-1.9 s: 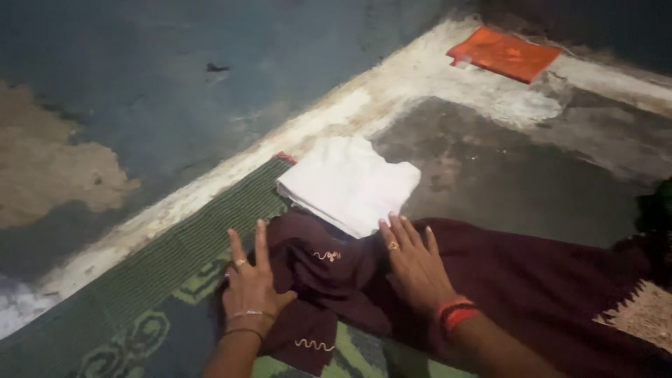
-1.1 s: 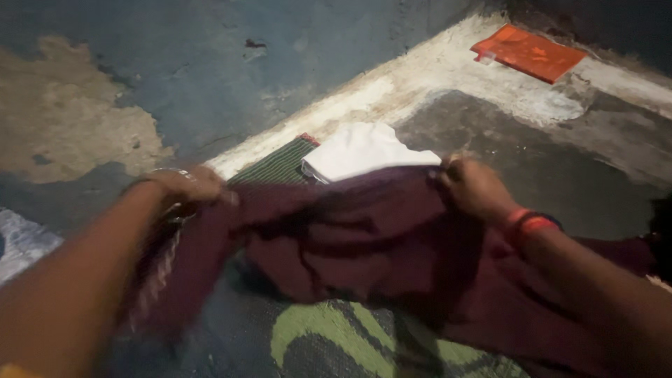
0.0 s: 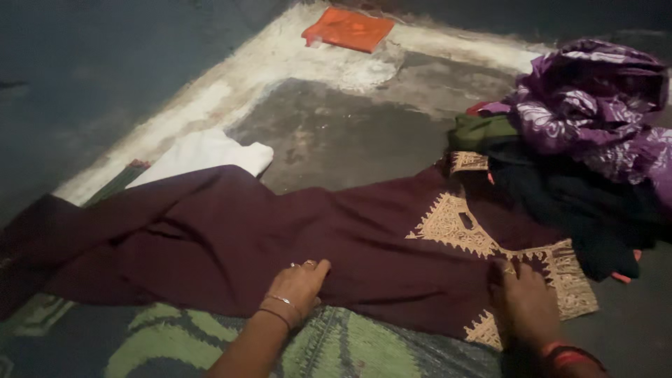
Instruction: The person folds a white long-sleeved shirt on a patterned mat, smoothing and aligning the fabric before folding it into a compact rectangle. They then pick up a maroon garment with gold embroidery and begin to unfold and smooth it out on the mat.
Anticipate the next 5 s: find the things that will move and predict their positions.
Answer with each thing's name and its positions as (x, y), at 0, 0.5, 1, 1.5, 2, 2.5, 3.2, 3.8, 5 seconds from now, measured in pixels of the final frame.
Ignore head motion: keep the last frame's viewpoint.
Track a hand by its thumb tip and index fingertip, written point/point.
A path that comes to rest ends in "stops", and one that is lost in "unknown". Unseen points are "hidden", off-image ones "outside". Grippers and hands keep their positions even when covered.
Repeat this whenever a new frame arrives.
maroon garment with gold embroidery: (289, 247) (291, 252) (281, 248) (322, 223) (303, 228) (297, 250) (277, 251) (291, 238) (285, 240)
left hand: (316, 300)/(321, 276) (333, 310)/(336, 315) (436, 222)/(422, 186) (513, 191)/(479, 167) (465, 187)/(457, 177) (467, 255)/(451, 212) (341, 330)/(335, 281) (321, 259)/(316, 261) (267, 253)/(271, 249)
right hand: (490, 288)/(501, 265) (505, 285)/(513, 285) (453, 255)/(458, 242) (461, 245)/(465, 240) (471, 240)/(473, 236) (548, 285)/(576, 296) (395, 269)/(409, 251) (418, 263)/(416, 260) (406, 292)/(387, 274)

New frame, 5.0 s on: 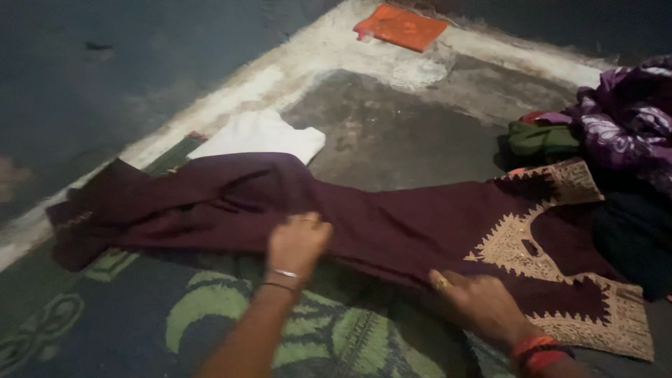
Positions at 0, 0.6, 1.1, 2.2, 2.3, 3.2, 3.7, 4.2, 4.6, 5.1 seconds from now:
maroon garment with gold embroidery: (336, 226) (331, 247) (315, 239) (312, 244) (313, 255) (349, 222) (358, 228) (343, 218) (325, 250) (301, 243)
left hand: (319, 236)/(323, 232) (221, 257)/(230, 252) (181, 243)/(140, 199) (94, 230)/(85, 224) (79, 227)/(63, 221) (164, 221)/(136, 232) (198, 237)/(191, 266) (174, 220)/(194, 224) (78, 219)/(27, 252) (151, 250)/(91, 242)
right hand: (450, 292)/(432, 272) (354, 262)/(367, 245) (321, 211)/(337, 172) (327, 229)/(328, 212) (312, 248)/(312, 229) (261, 253)/(269, 218) (240, 272)/(239, 261) (240, 251)/(229, 232) (222, 294)/(202, 278) (250, 305)/(252, 288)

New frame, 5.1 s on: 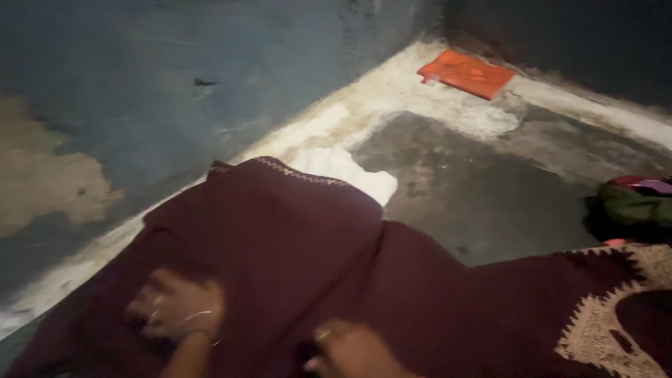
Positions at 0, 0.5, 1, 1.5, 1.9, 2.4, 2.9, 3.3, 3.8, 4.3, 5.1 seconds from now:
maroon garment with gold embroidery: (368, 294) (333, 277) (347, 266) (356, 284) (349, 288) (383, 291) (372, 280) (368, 269) (393, 294) (415, 298) (407, 285)
left hand: (209, 283)/(153, 271) (406, 262)/(415, 230) (393, 253)/(406, 231) (505, 343)/(497, 293) outside outside/(614, 373) (473, 284)/(472, 252) (462, 260)/(454, 238) (399, 236)/(397, 222) (352, 265)/(339, 240) (259, 220)/(268, 201)
right hand: (314, 364)/(315, 343) (540, 274)/(530, 250) (590, 230)/(596, 223) outside outside outside (543, 287)/(540, 251) (534, 274)/(539, 255) (593, 282)/(601, 261) outside outside

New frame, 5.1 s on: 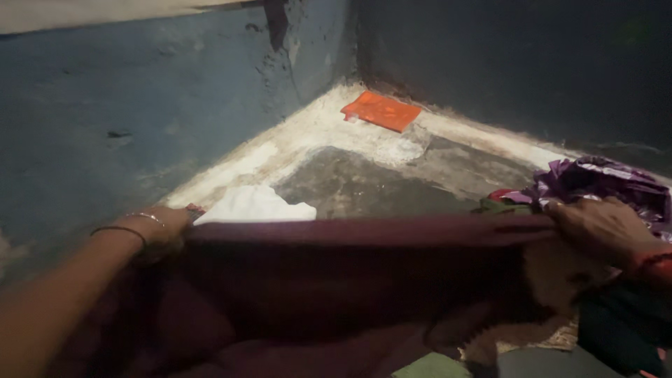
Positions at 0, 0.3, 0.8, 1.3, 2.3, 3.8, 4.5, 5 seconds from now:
maroon garment with gold embroidery: (315, 294) (317, 239) (330, 175) (348, 286) (333, 277) (324, 275) (347, 295) (344, 287)
left hand: (178, 251)/(189, 234) (174, 155)/(162, 149) (134, 203)/(153, 179) (190, 373)/(205, 349) (407, 375)/(401, 305) (376, 317)/(362, 320) outside/(221, 368) (206, 312)/(216, 294)
right hand: (562, 224)/(563, 221) (560, 161)/(565, 160) (580, 174)/(572, 157) (523, 360)/(515, 341) (558, 352)/(613, 348) (439, 327)/(443, 299) (273, 351)/(285, 310) (237, 353)/(245, 314)

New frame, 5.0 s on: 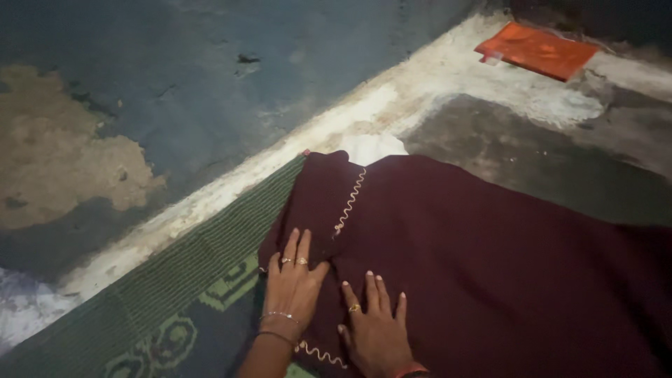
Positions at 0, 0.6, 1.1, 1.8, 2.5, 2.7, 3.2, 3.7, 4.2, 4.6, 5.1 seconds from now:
maroon garment with gold embroidery: (478, 283) (457, 264) (443, 257) (437, 249) (471, 291) (469, 293) (476, 288) (464, 301) (428, 257) (432, 260) (440, 260)
left hand: (313, 277)/(323, 260) (210, 307)/(132, 305) (259, 237)/(234, 205) (291, 217)/(282, 201) (312, 263)/(306, 269) (325, 254)/(313, 263) (289, 272)/(296, 253) (271, 261)/(268, 251) (227, 169)/(185, 135) (222, 263)/(209, 250) (242, 272)/(238, 229)
right hand: (343, 328)/(350, 286) (334, 319)/(348, 280) (331, 280)/(342, 237) (330, 277)/(339, 235) (373, 302)/(375, 276) (370, 304)/(385, 270) (397, 299)/(391, 276) (463, 263)/(457, 254) (374, 138)/(391, 77) (365, 298)/(354, 260) (338, 321)/(336, 275)

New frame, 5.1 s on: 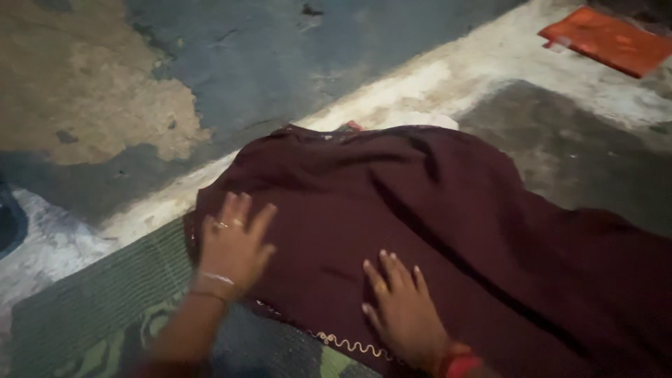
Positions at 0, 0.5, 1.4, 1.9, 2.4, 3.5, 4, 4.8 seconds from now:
maroon garment with gold embroidery: (488, 257) (486, 274) (489, 276) (483, 270) (472, 260) (475, 250) (456, 249) (461, 237)
left hand: (270, 248)/(269, 202) (414, 364)/(392, 314) (341, 304)/(346, 272) (278, 292)/(286, 277) (212, 302)/(216, 268) (404, 293)/(406, 245) (502, 352)/(495, 272) (489, 343)/(522, 275)
right hand: (367, 310)/(368, 260) outside/(502, 325) (570, 304)/(581, 285) (344, 300)/(337, 277) (338, 304)/(335, 295) (517, 341)/(522, 285) outside outside

